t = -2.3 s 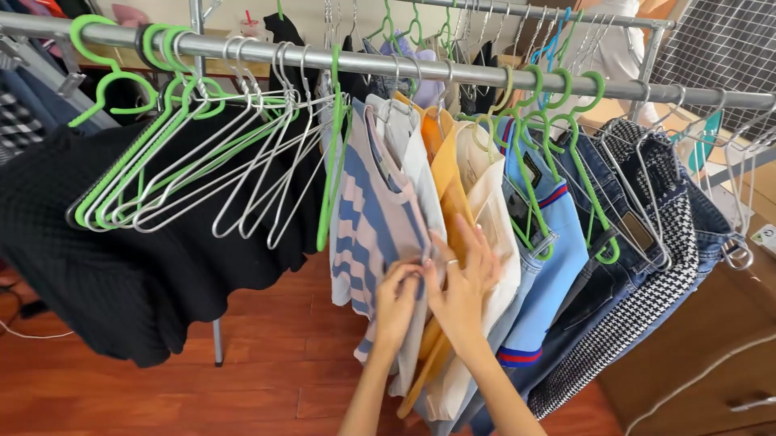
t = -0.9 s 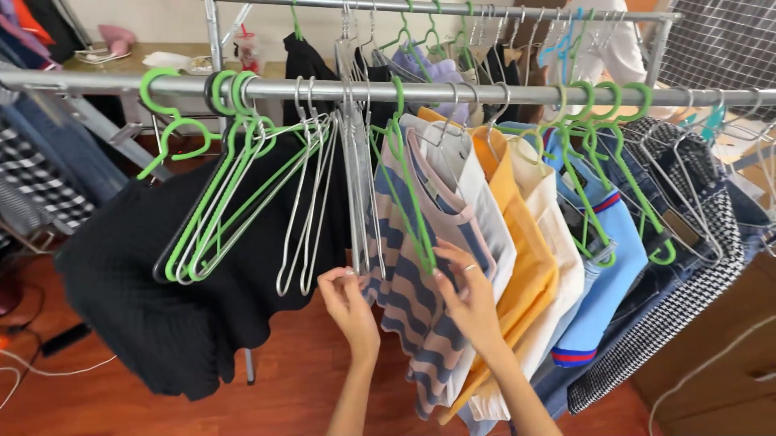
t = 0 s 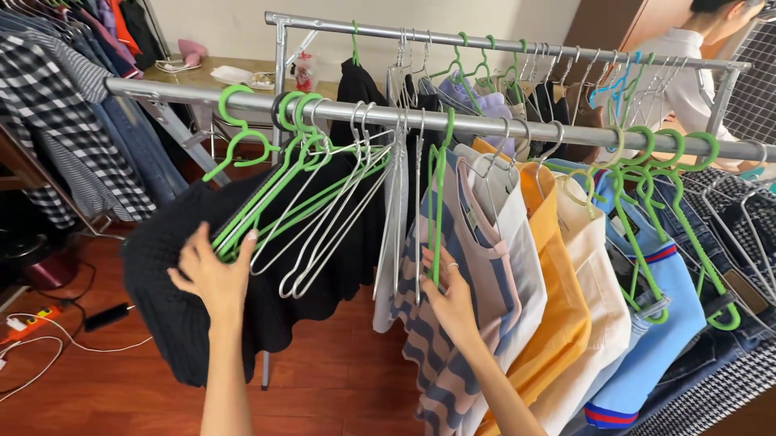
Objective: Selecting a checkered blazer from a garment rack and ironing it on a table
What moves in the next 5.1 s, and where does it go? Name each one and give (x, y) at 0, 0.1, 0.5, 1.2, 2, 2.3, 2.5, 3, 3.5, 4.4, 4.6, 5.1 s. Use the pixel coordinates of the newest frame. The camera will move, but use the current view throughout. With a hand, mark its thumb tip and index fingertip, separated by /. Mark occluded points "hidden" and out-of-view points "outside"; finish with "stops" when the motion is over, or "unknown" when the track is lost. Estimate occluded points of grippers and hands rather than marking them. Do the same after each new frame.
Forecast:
bunch of green and white hangers: (297, 194) (305, 191) (325, 198) (314, 195) (346, 194) stops
green plastic hanger: (438, 200) (434, 197) (359, 191) (335, 195) (389, 203) stops
black knit cardigan: (230, 279) (230, 279) (230, 279) (231, 286) (357, 317) stops
pink and blue striped top: (467, 285) (467, 285) (467, 285) (467, 285) (481, 290) (487, 292) (492, 294) (496, 285) (473, 295) stops
white shirt: (519, 254) (519, 254) (519, 254) (519, 254) (519, 254) (519, 254) (519, 254) (522, 279) (489, 278) stops
yellow shirt: (555, 291) (555, 291) (555, 291) (555, 291) (545, 267) (562, 283) (565, 290) (562, 289) (544, 261) (506, 268) stops
cream shirt: (600, 297) (600, 297) (600, 297) (600, 297) (600, 297) (600, 297) (600, 297) (600, 284) (589, 273) (559, 255) (397, 295) (397, 295)
light blue denim garment: (637, 315) (637, 315) (637, 315) (637, 315) (637, 315) (637, 315) (637, 315) (637, 315) (637, 315) (574, 323) (574, 279) (540, 297)
blue shirt with red trim: (661, 321) (661, 321) (661, 321) (661, 321) (661, 321) (661, 321) (661, 321) (661, 321) (661, 321) (661, 321) (635, 314) (593, 313)
black jeans: (699, 343) (699, 343) (699, 343) (699, 343) (699, 343) (699, 343) (699, 343) (699, 343) (699, 343) (699, 343) (699, 343) (618, 351)
left hand: (253, 236)/(204, 228) (264, 245)/(238, 239) (300, 262)/(290, 250) (281, 247)/(281, 235) (481, 284)/(473, 268) (530, 297)/(507, 273) (506, 296)/(516, 284) (567, 285)/(523, 267) (603, 285)/(599, 263) (577, 273)/(580, 264) (641, 289)/(645, 277) (644, 292)/(645, 282)
right hand: (421, 281)/(438, 245) (416, 281)/(432, 244) (345, 279)/(355, 236) (328, 267)/(336, 241) (542, 292)/(553, 264) (570, 311)/(562, 298) (581, 312)/(578, 290) (575, 313)/(574, 320) (594, 298)/(589, 282) (607, 305)/(616, 275) (656, 289)/(647, 273) (682, 291)/(693, 267)

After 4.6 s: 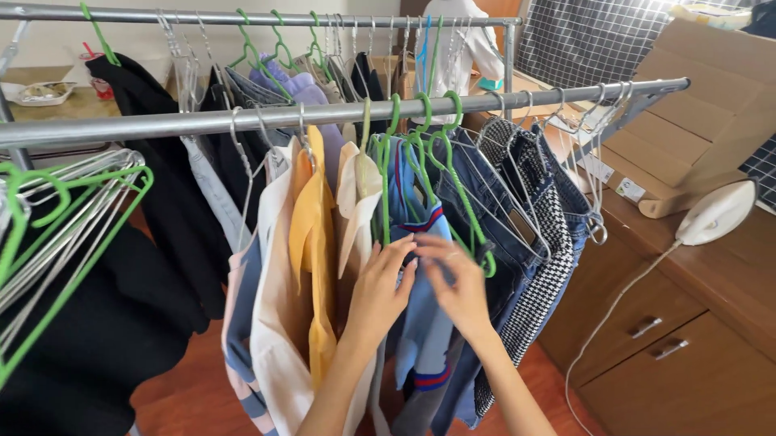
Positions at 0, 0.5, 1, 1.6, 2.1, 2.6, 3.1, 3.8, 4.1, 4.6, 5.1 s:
silver wire hanger: (509, 188) (509, 188) (509, 188) (496, 177) (501, 187) (513, 173) (556, 231) (755, 325) outside (665, 186) (620, 160)
light blue denim garment: (382, 260) (389, 286) stops
blue shirt with red trim: (424, 285) (407, 288) (412, 255) (404, 280) stops
black jeans: (473, 279) (441, 313) (443, 272) (427, 274) stops
dark blue jeans: (507, 266) (507, 266) (507, 266) (483, 225) (472, 237) (472, 237) (472, 237) (472, 237) (472, 237) (478, 258) (474, 273)
left hand: (417, 262)/(417, 248) (427, 261)/(428, 250) (460, 245)/(473, 232) (511, 234)/(511, 218) (507, 206)/(493, 208) (513, 195)/(518, 198) (575, 265)/(569, 255) (609, 332)/(611, 328) (641, 301)/(646, 298) (610, 218)/(612, 216) (581, 206)/(578, 205)
right hand: (424, 259)/(412, 247) (452, 252)/(453, 228) (482, 251)/(466, 235) (499, 250)/(495, 243) (520, 241)/(515, 235) (548, 237)/(548, 216) (584, 260)/(556, 240) outside outside (711, 212)/(692, 192) (662, 170)/(648, 157)

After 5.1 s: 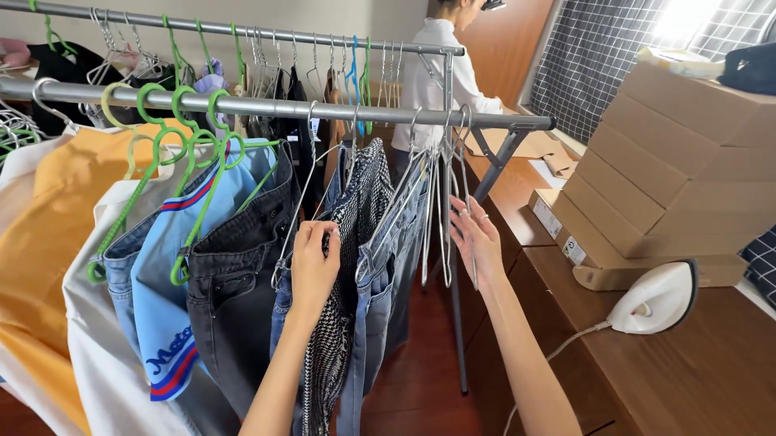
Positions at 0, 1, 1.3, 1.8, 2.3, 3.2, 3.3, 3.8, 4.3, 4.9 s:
houndstooth blazer: (343, 285) (329, 265) (335, 280) (334, 275) (301, 284) (324, 275) (324, 276) (302, 277) (272, 293) (280, 306)
silver wire hanger: (354, 143) (348, 142) (357, 147) (365, 149) (319, 146) (327, 129) (327, 129) (309, 133) (277, 143) (276, 148)
silver wire hanger: (461, 200) (444, 192) stops
dark blue jeans: (297, 297) (299, 291) (288, 292) (284, 276) (280, 277) (304, 273) stops
light blue jeans: (382, 297) (382, 297) (382, 297) (382, 297) (382, 297) (382, 291) (383, 291) (358, 291) (319, 303) (312, 321)
left hand: (333, 234)/(333, 233) (304, 211)/(305, 219) (271, 195)/(280, 208) (240, 195)/(253, 209) (242, 196)/(252, 200) (307, 210)/(301, 196) (301, 208)/(302, 197) (284, 207)/(283, 197) (242, 244)/(240, 235) (245, 262)/(245, 249)
right hand: (463, 213)/(469, 197) (336, 224)/(332, 208) (306, 218)/(336, 184) (307, 205)/(347, 189) (274, 199)/(301, 186) (359, 214)/(390, 183) (365, 215)/(389, 184) (332, 219)/(344, 185) (287, 223)/(303, 189) (264, 236)/(273, 222)

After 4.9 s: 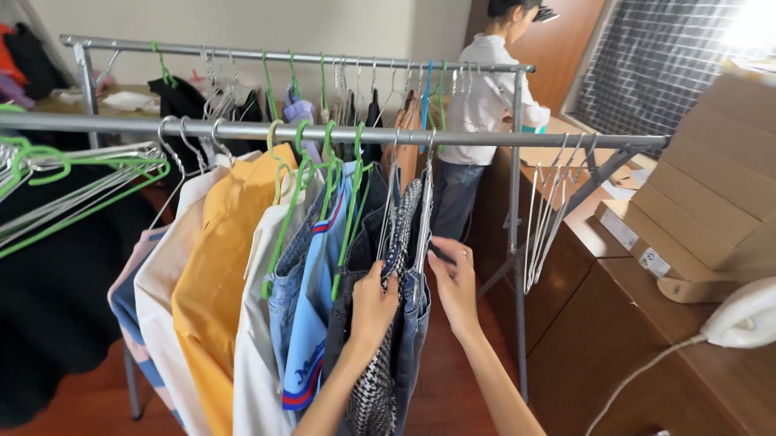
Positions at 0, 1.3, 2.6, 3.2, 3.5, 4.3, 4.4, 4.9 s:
houndstooth blazer: (386, 315) outside outside outside outside outside outside outside
silver wire hanger: (398, 170) outside outside outside outside outside outside (540, 372)
left hand: (393, 275)/(385, 263) outside outside outside outside outside outside (518, 333)/(504, 338)
right hand: (430, 253)/(430, 240) outside outside outside outside outside outside (524, 340)/(512, 326)

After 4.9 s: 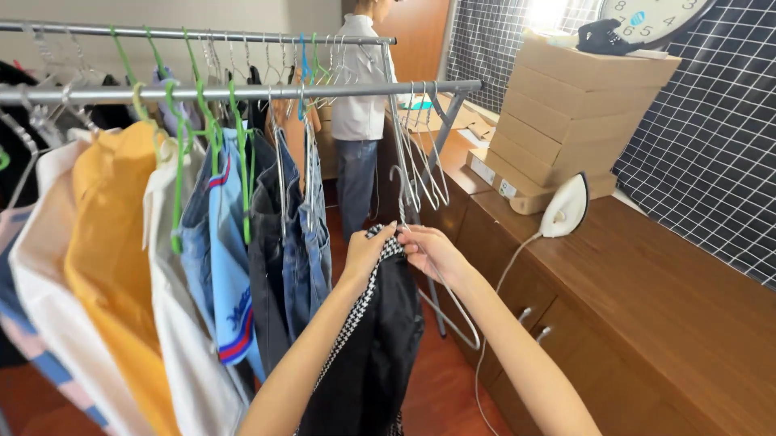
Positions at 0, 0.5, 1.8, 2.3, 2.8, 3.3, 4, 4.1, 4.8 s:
houndstooth blazer: (370, 339) (353, 246) (381, 325) (491, 421) (565, 402) (599, 363) (737, 327) (737, 337) (725, 309)
silver wire hanger: (427, 266) (404, 166) (420, 167) (420, 167) (420, 167) hidden hidden hidden hidden
left hand: (397, 228)/(392, 240) (362, 166)/(351, 185) (430, 266)/(415, 267) (531, 349)/(515, 352) (576, 313)/(557, 320) (588, 278)/(585, 276) (737, 254)/(738, 241) (737, 261)/(740, 251) (772, 225)/(766, 223)
right hand: (401, 231)/(395, 228) (395, 129)/(390, 124) (410, 311)/(410, 273) outside/(581, 434) outside (732, 403)/(755, 401) outside outside outside

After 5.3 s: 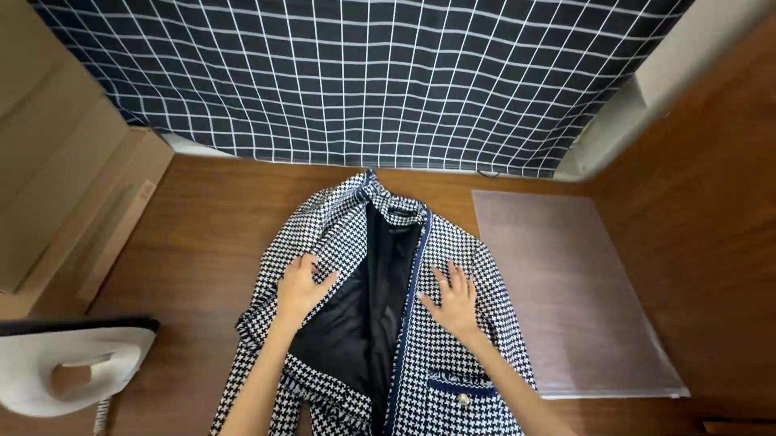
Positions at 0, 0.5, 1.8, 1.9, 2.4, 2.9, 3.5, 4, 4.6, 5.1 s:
houndstooth blazer: (378, 309) (376, 305) (379, 292) (379, 296) (377, 305) (399, 291) (396, 277) (406, 279) (419, 278) (399, 291)
left hand: (338, 273)/(314, 264) (319, 282)/(308, 270) (343, 263)/(337, 252) (344, 260)/(338, 249) (346, 260)/(341, 249) (365, 248)/(354, 237) (380, 252)/(363, 237) (392, 280)/(374, 288) (368, 274)/(372, 287) (277, 342)/(264, 349)
right hand: (418, 294)/(435, 266) (419, 275)/(430, 260) (432, 279)/(433, 254) (437, 274)/(437, 255) (474, 323)/(499, 325) (501, 237)/(513, 242) (472, 283)/(478, 265) (476, 281)/(478, 272) (469, 290)/(474, 279) (465, 288)/(471, 273)

